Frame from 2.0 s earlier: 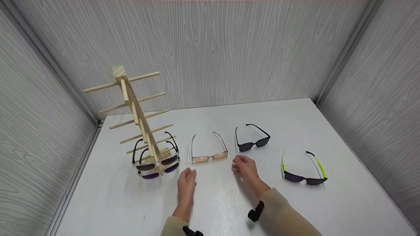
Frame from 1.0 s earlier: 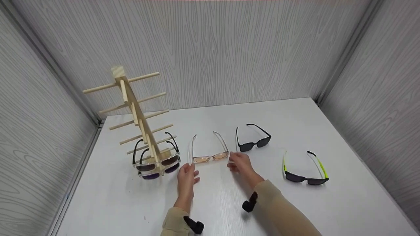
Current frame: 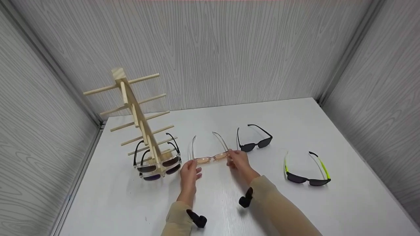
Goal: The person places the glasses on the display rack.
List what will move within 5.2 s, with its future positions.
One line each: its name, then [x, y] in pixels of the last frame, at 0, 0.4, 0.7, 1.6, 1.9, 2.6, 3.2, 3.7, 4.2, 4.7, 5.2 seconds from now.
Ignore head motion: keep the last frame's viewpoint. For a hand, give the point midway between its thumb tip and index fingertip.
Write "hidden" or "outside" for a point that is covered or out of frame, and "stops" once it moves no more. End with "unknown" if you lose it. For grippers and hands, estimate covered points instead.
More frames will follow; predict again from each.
peach-tinted thin-framed glasses: [213, 157] [212, 157] [212, 158] [213, 159] [214, 160] [216, 164] [217, 165] [216, 165] [214, 163] [211, 161] [206, 159]
left hand: [192, 157] [193, 156] [193, 156] [193, 155] [193, 156] [194, 160] [194, 161] [192, 161] [189, 161] [185, 159] [180, 160]

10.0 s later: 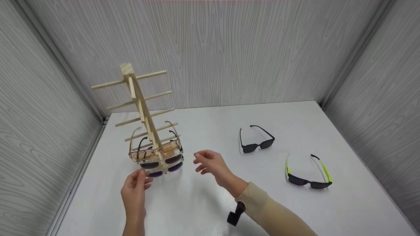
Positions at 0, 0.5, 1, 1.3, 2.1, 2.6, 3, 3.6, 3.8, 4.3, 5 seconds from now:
left hand: [141, 165] [149, 170] [158, 172] [164, 174] [178, 177] [189, 176] [199, 174] [217, 174] [222, 174] [230, 174] [246, 174]
right hand: [192, 152] [200, 157] [208, 162] [213, 164] [229, 168] [243, 168] [252, 169] [268, 173] [274, 174] [287, 179] [312, 184]

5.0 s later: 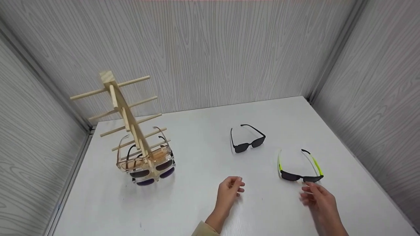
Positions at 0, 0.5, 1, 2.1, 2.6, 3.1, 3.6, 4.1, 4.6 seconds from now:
left hand: [239, 175] [255, 175] [263, 172] [278, 164] [279, 166] [281, 166] [279, 167] stops
right hand: [305, 179] [322, 180] [331, 180] [324, 174] [318, 172] stops

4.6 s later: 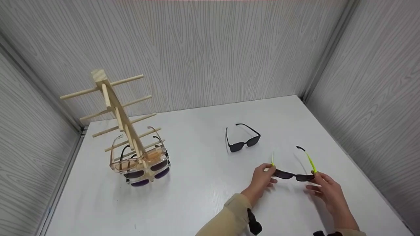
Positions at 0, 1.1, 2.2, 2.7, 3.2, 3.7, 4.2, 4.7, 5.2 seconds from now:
black sunglasses with neon green arms: [295, 175] [281, 174] [263, 176] [256, 176] [250, 177] [244, 179] [237, 181] [230, 178] [221, 175]
left hand: [272, 163] [257, 165] [240, 166] [234, 167] [228, 169] [221, 171] [214, 174] [206, 173] [195, 171]
right hand: [309, 168] [295, 166] [277, 168] [270, 166] [264, 167] [257, 168] [250, 168] [243, 165] [235, 160]

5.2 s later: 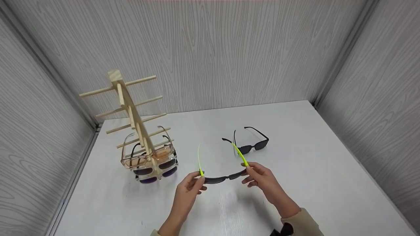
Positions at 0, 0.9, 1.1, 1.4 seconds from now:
black sunglasses with neon green arms: [227, 177] [216, 167] [212, 164] [205, 160]
left hand: [201, 171] [187, 163] [183, 161] [175, 159]
right hand: [241, 163] [230, 152] [226, 148] [220, 143]

